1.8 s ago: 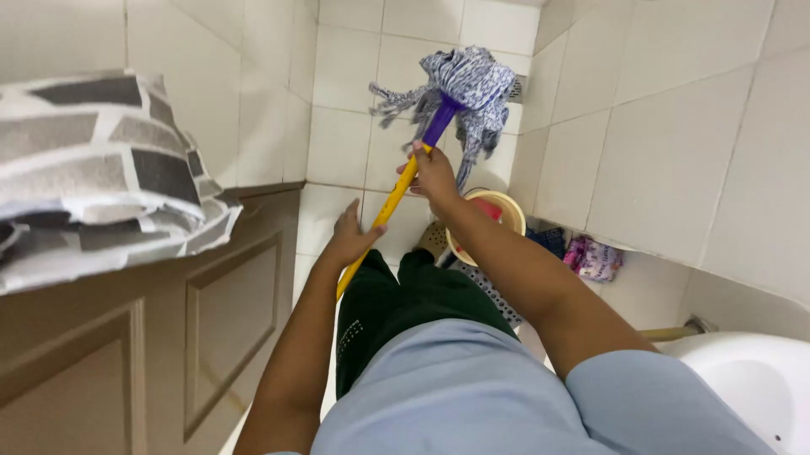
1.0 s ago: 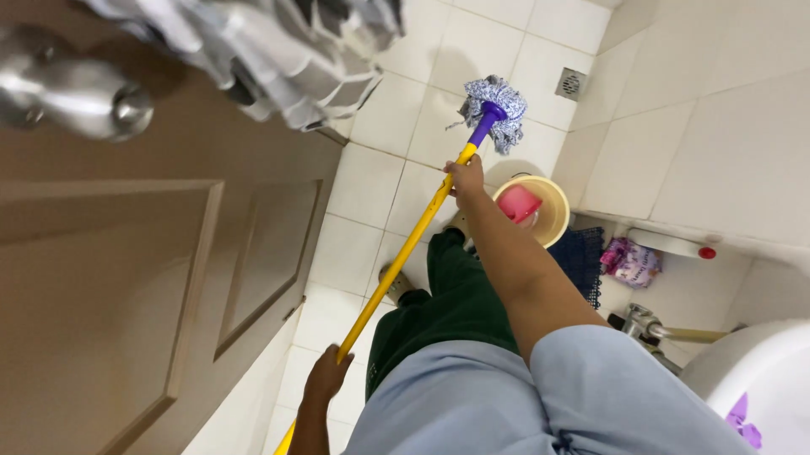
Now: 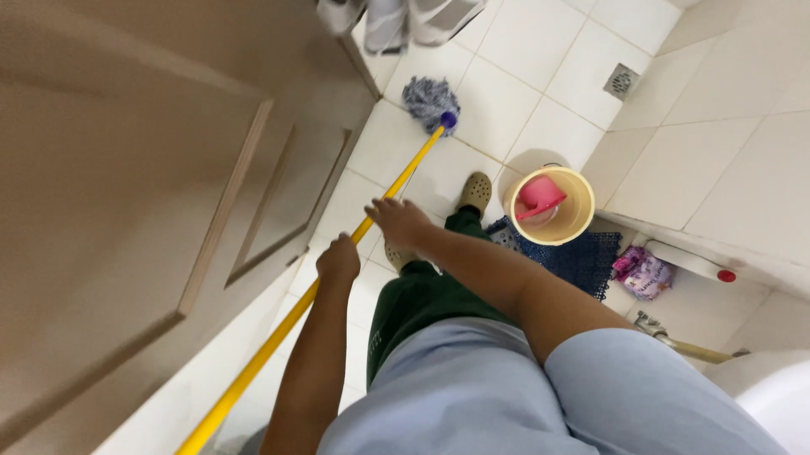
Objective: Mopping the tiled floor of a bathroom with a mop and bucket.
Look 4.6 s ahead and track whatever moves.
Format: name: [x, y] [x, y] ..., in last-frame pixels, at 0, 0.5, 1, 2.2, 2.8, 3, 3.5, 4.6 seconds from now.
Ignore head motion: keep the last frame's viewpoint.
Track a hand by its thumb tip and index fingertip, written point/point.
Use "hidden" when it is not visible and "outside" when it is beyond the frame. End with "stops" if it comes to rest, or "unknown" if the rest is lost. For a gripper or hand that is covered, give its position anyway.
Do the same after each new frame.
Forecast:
string mop with yellow handle: [391, 192] [363, 219] [363, 228] [372, 278] [424, 243] [399, 269] [363, 310] [484, 246]
left hand: [350, 250]/[344, 245] [322, 284]/[310, 254] [305, 313]/[299, 293] [278, 396]/[290, 360] [327, 347]/[344, 314] [292, 373]/[318, 338] [243, 401]/[268, 370] [334, 334]/[372, 304]
right hand: [386, 241]/[364, 206] [343, 263]/[335, 247] [339, 274]/[331, 259] [343, 313]/[342, 292] [378, 288]/[383, 264] [344, 315]/[346, 297] [296, 330]/[302, 321] [389, 281]/[393, 270]

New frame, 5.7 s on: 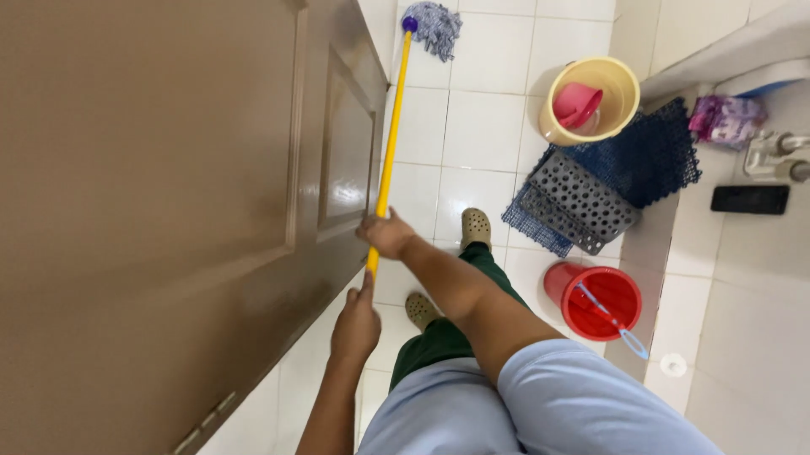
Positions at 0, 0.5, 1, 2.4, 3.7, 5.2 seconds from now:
string mop with yellow handle: [392, 142] [520, 52] [504, 100] outside [439, 196] [499, 137]
left hand: [365, 309]/[366, 269] [458, 197]/[467, 160] [416, 282]/[419, 248] [477, 115]/[461, 73] [342, 393]/[337, 357] [403, 305]/[395, 269]
right hand: [375, 243]/[356, 233] [477, 148]/[467, 142] [438, 223]/[434, 218] [460, 75]/[448, 70] [374, 336]/[374, 330] [422, 247]/[419, 242]

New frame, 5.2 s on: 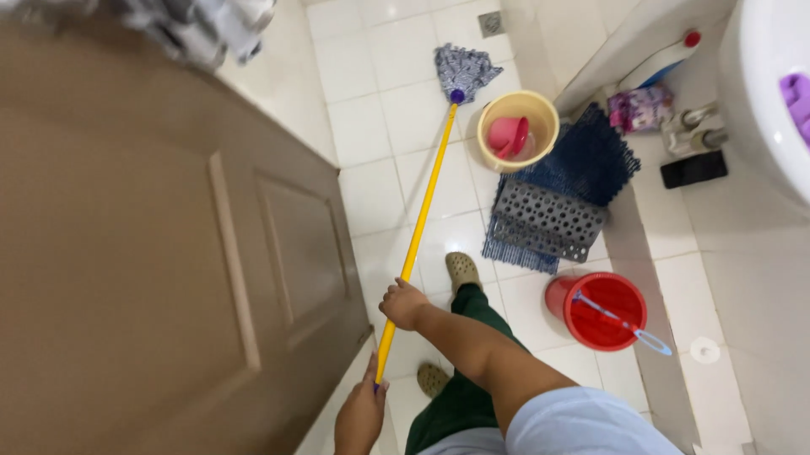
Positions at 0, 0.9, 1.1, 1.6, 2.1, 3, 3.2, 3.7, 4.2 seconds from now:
string mop with yellow handle: [429, 196] [431, 221] [452, 173] [464, 148] [389, 268] [344, 169] [366, 128] [432, 120] [396, 267]
left hand: [386, 385]/[370, 349] [384, 411]/[375, 367] [404, 345]/[395, 307] [420, 315]/[408, 282] outside/[368, 451] [378, 342]/[355, 306] [387, 290]/[369, 255] [418, 285]/[405, 243] outside/[350, 449]
right hand: [396, 316]/[392, 312] [389, 334]/[395, 327] [409, 283]/[414, 276] [427, 260]/[427, 255] [383, 397]/[382, 391] [358, 282]/[352, 271] [372, 236]/[368, 228] [418, 224]/[414, 220] [379, 394]/[372, 386]

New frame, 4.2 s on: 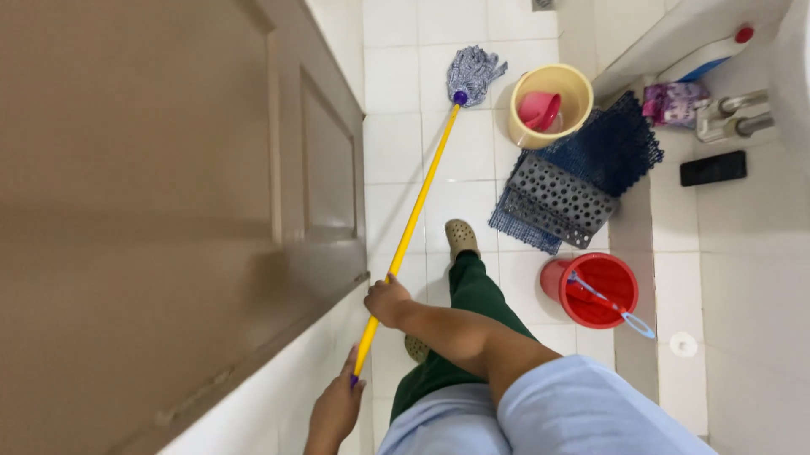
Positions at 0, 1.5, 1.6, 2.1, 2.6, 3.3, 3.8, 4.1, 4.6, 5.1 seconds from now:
string mop with yellow handle: [423, 195] [495, 38] [493, 62] [433, 203] [441, 165] [501, 46] [458, 164] [433, 209] [467, 116] outside
left hand: [362, 384]/[351, 347] [406, 154]/[410, 121] [400, 182]/[401, 151] [354, 396]/[345, 357] [378, 333]/[370, 298] [422, 169]/[422, 139] [377, 341]/[370, 306] [362, 404]/[353, 364] [421, 266]/[411, 235] [477, 92]/[468, 68]
right hand: [382, 312]/[376, 305] [425, 120]/[425, 115] [421, 146]/[420, 139] [379, 321]/[374, 315] [392, 269]/[386, 260] [434, 134]/[433, 126] [398, 274]/[392, 266] [383, 327]/[375, 317] [421, 229]/[421, 212] [479, 76]/[475, 56]

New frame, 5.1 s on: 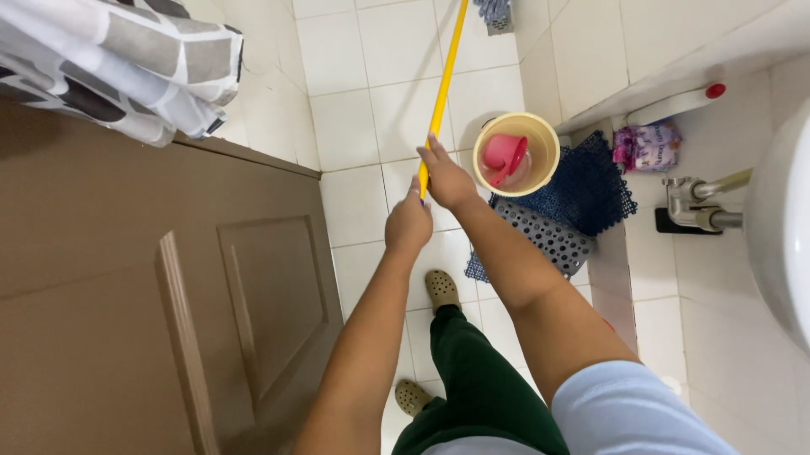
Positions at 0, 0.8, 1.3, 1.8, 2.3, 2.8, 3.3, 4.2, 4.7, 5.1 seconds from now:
string mop with yellow handle: [447, 80] [350, 301] [325, 238] [319, 111] [340, 221] [354, 347] [403, 272] [451, 232] [370, 377] [374, 330]
left hand: [424, 205]/[411, 174] outside [344, 448]/[322, 418] [373, 276]/[341, 247] [371, 425]/[339, 383] outside outside/[335, 448] [382, 432]/[369, 387] outside outside
right hand: [425, 176]/[418, 151] [350, 398]/[331, 379] [332, 339]/[332, 327] [345, 210]/[337, 189] [347, 323]/[347, 306] [349, 444]/[330, 427] [370, 358]/[364, 345] [406, 313]/[402, 303] [346, 444]/[339, 431] [351, 411]/[341, 398]

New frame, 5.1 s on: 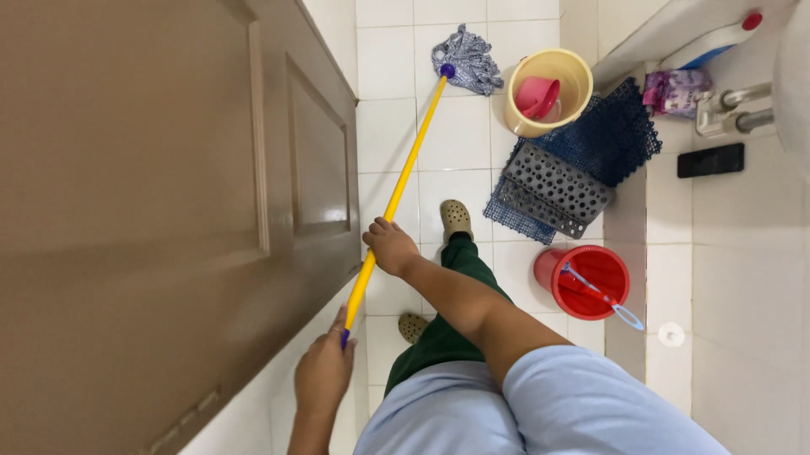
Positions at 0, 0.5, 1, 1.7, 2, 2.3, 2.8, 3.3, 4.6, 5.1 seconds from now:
string mop with yellow handle: [410, 162] [437, 22] [407, 61] [388, 162] [440, 114] [491, 67] [499, 36] [493, 7] outside outside
left hand: [353, 344]/[340, 306] [413, 166]/[400, 142] [386, 220]/[370, 195] [355, 356]/[339, 314] [392, 295]/[378, 257] [422, 224]/[413, 186] [433, 145]/[424, 125] [439, 98]/[423, 79] [422, 43]/[402, 55] outside
right hand: [375, 252]/[367, 241] [418, 117]/[411, 112] [390, 158]/[385, 151] [366, 253]/[357, 246] [408, 211]/[400, 206] [445, 164]/[439, 157] [439, 132]/[433, 122] [433, 88]/[431, 81] [454, 13]/[453, 25] [471, 3]/[472, 4]

